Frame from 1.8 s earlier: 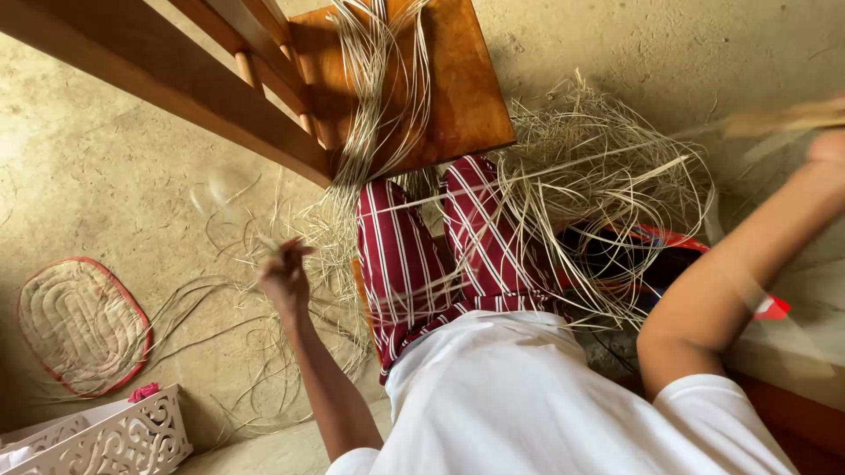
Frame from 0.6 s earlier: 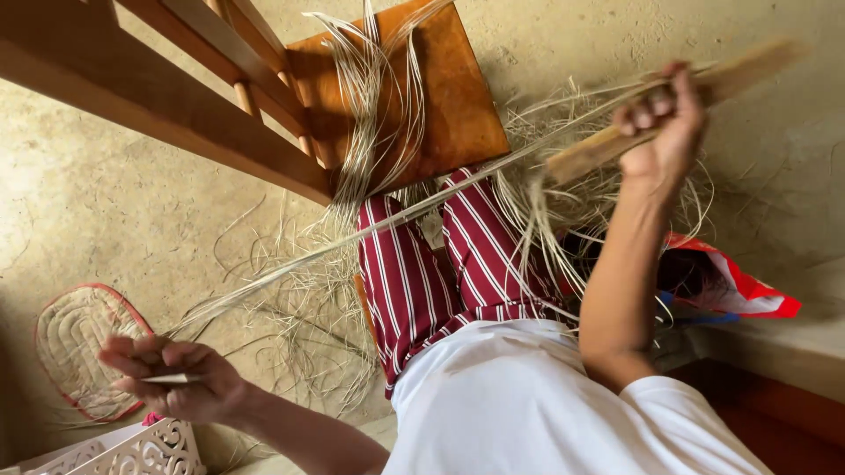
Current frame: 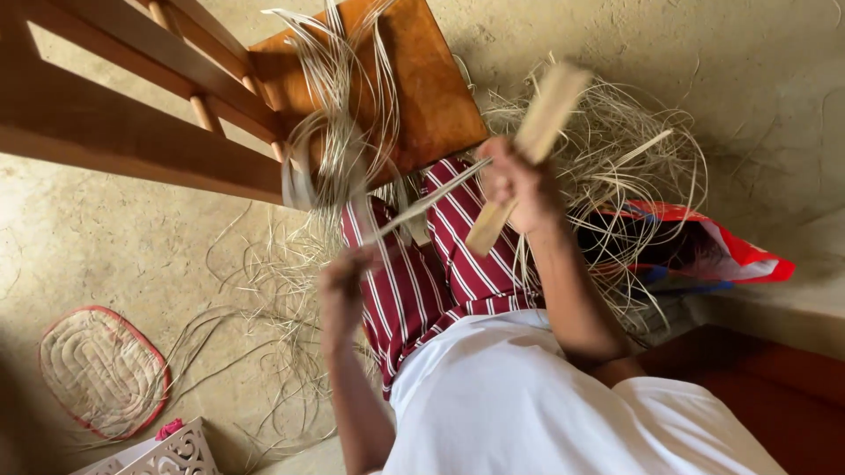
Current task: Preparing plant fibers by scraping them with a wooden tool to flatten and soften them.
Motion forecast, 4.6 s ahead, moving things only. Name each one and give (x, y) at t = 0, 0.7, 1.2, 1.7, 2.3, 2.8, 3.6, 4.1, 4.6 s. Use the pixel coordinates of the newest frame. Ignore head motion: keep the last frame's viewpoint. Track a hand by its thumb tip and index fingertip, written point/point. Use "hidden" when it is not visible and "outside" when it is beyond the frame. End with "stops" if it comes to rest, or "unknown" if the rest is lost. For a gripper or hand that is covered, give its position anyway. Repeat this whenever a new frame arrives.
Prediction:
flat wooden scraper: (528, 158) (623, 116) (650, 161) (777, 211) (736, 124) (693, 30) (416, 232) (416, 164) (481, 132)
bunch of pale plant fibers: (422, 205) (495, 119) (486, 179) (222, 240) (426, 157) (434, 179) (411, 193) (398, 220) (310, 204)
left hand: (354, 268)/(366, 263) (328, 278)/(337, 260) (383, 225)/(401, 225) (197, 242)/(205, 225) (443, 240)/(450, 233) (356, 268)/(362, 267) (386, 239)/(392, 241) (394, 268)/(404, 303) (118, 374)/(94, 352)
right hand: (500, 149)/(491, 163) (591, 94)/(568, 113) (645, 125)/(642, 136) (815, 184)/(811, 179) (478, 247)/(478, 232) outside/(668, 2) (389, 230)/(384, 221) (390, 160)/(395, 165) (471, 112)/(474, 137)

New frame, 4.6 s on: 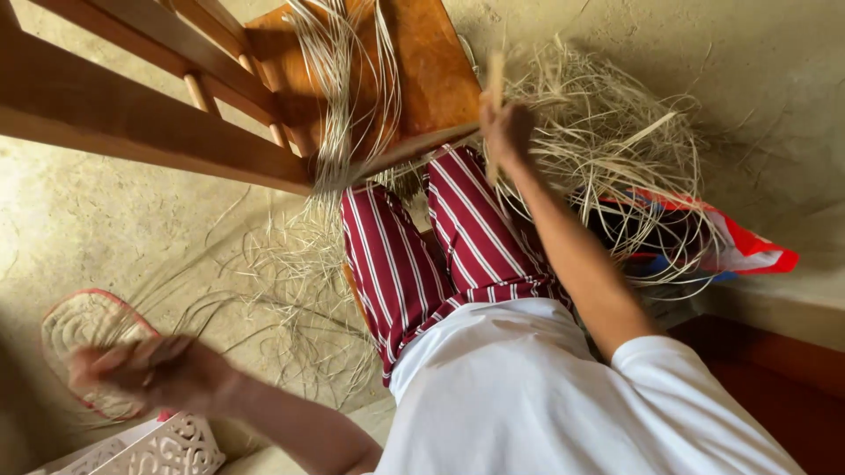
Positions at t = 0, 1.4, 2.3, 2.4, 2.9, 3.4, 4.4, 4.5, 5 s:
flat wooden scraper: (494, 119) (511, 28) (397, 229) (388, 206) (492, 103) (417, 165) (477, 37) (452, 89) (437, 266)
bunch of pale plant fibers: (317, 191) (373, 193) (385, 186) (371, 185) (369, 238) (389, 195) (389, 147) (397, 155) (390, 189)
left hand: (123, 361)/(99, 339) (348, 224)/(367, 237) (360, 248)/(376, 253) (359, 252)/(379, 259) (253, 354)/(236, 354) (363, 221)/(363, 192) (366, 243)/(383, 251) (379, 230)/(396, 241) (372, 240)/(388, 253)
right hand: (484, 98)/(487, 124) (492, 36)/(497, 37) (359, 234)/(348, 230) (360, 213)/(356, 211) (487, 80)/(482, 93) (412, 153)/(414, 153) (460, 40)/(476, 67) (442, 76)/(450, 65) (406, 261)/(390, 249)

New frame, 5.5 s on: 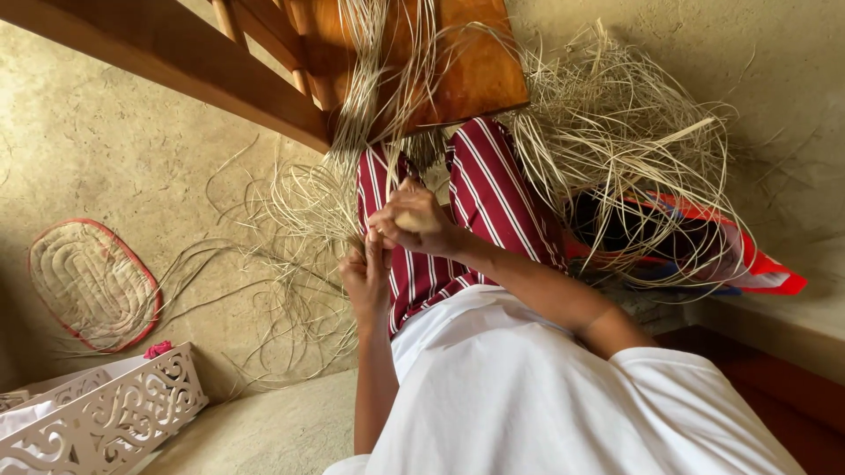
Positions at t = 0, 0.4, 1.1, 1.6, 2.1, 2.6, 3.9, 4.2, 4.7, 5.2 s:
flat wooden scraper: (412, 219) (495, 111) (359, 204) (428, 206) (441, 204) (451, 203) (439, 206) (456, 153) (607, 77) (598, 111)
bunch of pale plant fibers: (393, 165) (353, 244) (384, 158) (383, 185) (436, 142) (425, 188) (413, 206) (431, 205) (429, 227) (397, 233)
left hand: (375, 236)/(393, 253) (249, 342)/(253, 343) (366, 228)/(371, 232) (373, 232)/(386, 234) (372, 231)/(381, 230) (413, 222)/(428, 220) (417, 228)/(425, 232) (421, 232)/(429, 242) (272, 376)/(235, 352) unknown
right hand: (380, 221)/(373, 223) (481, 93)/(470, 104) (346, 206)/(361, 202) (413, 192)/(398, 195) unknown

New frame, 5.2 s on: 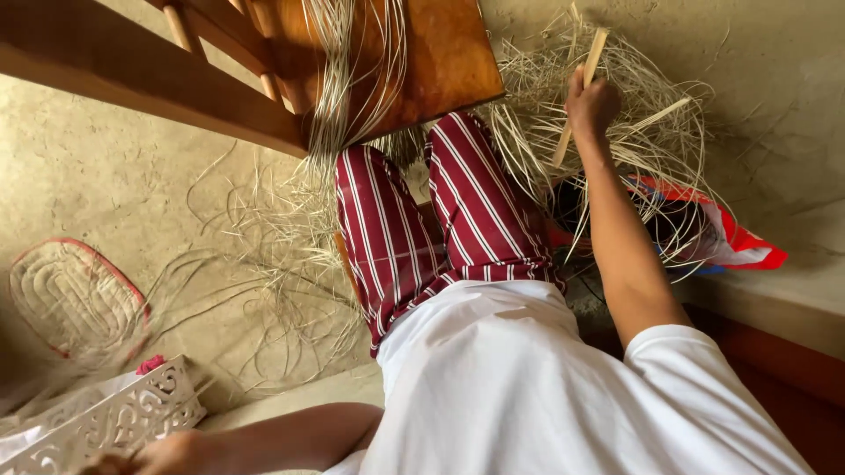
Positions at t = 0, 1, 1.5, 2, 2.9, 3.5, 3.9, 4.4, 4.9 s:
flat wooden scraper: (581, 95) (357, 245) (505, 74) (623, 109) (618, 152) (554, 174) (632, 154) (531, 174) (591, 115)
bunch of pale plant fibers: (380, 232) (309, 248) (377, 165) (316, 88) (330, 57) stops
bunch of pale plant fibers: hidden hidden hidden hidden (561, 143) (566, 138) (556, 154) (486, 170) (533, 123)
right hand: (580, 61)/(575, 90) (354, 269)/(356, 265) (480, 50)/(481, 75) (592, 80)/(582, 85) (586, 152)/(578, 146) (511, 170)/(513, 190) (589, 170)/(603, 156) (525, 191)/(526, 186) (585, 127)/(588, 122)

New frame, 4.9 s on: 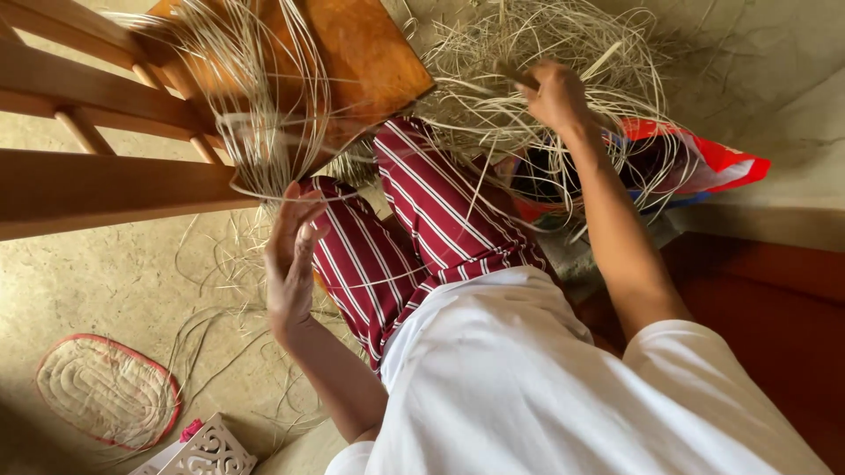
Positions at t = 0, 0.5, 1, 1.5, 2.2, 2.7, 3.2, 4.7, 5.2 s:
flat wooden scraper: (523, 80) (478, 130) (526, 99) (543, 139) (528, 160) (729, 113) (472, 196) (550, 131) outside
bunch of pale plant fibers: (469, 106) (421, 109) (465, 122) (480, 131) (456, 144) (695, 36) (425, 163) (364, 218) (258, 332)
left hand: (310, 226)/(307, 186) (337, 238)/(327, 213) (446, 182)/(445, 165) (426, 150)/(427, 147) (407, 172)/(406, 172) (471, 180)/(481, 177) (426, 175)/(455, 180) (146, 363)/(154, 347) (299, 365)/(313, 378)
right hand: (520, 94)/(522, 88) (467, 132)/(467, 124) (508, 101)/(503, 103) (529, 140)/(523, 143) (501, 141)/(503, 137) (725, 82)/(714, 93) (453, 203)/(461, 213) (565, 73)/(563, 84) outside

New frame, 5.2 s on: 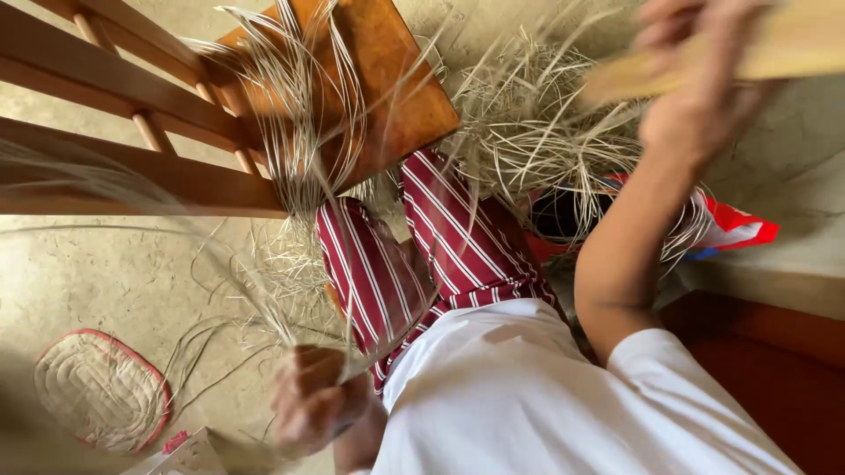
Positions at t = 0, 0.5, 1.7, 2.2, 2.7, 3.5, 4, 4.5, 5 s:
flat wooden scraper: (726, 55) (562, 107) (556, 289) (645, 432) (461, 251) (364, 190) (478, 76) (563, 40) (443, 229)
bunch of pale plant fibers: (284, 330) (375, 162) (398, 159) (375, 142) (376, 163) (374, 205) (375, 224) (332, 187) (378, 177)
left hand: (317, 366)/(329, 381) (390, 189)/(407, 185) (395, 184)/(412, 202) (384, 185)/(400, 184) (380, 192)/(394, 208) (371, 244)/(374, 276) (295, 324)/(307, 359) (333, 224)/(359, 229) (359, 216)/(378, 242)
right hand: (720, 15)/(661, 45) (553, 66)/(546, 72) (484, 232)/(457, 273) (718, 440)/(648, 469) (446, 252)/(452, 260) (347, 208)/(378, 219) (462, 59)/(469, 82) (527, 29)/(519, 21) (410, 232)/(367, 203)

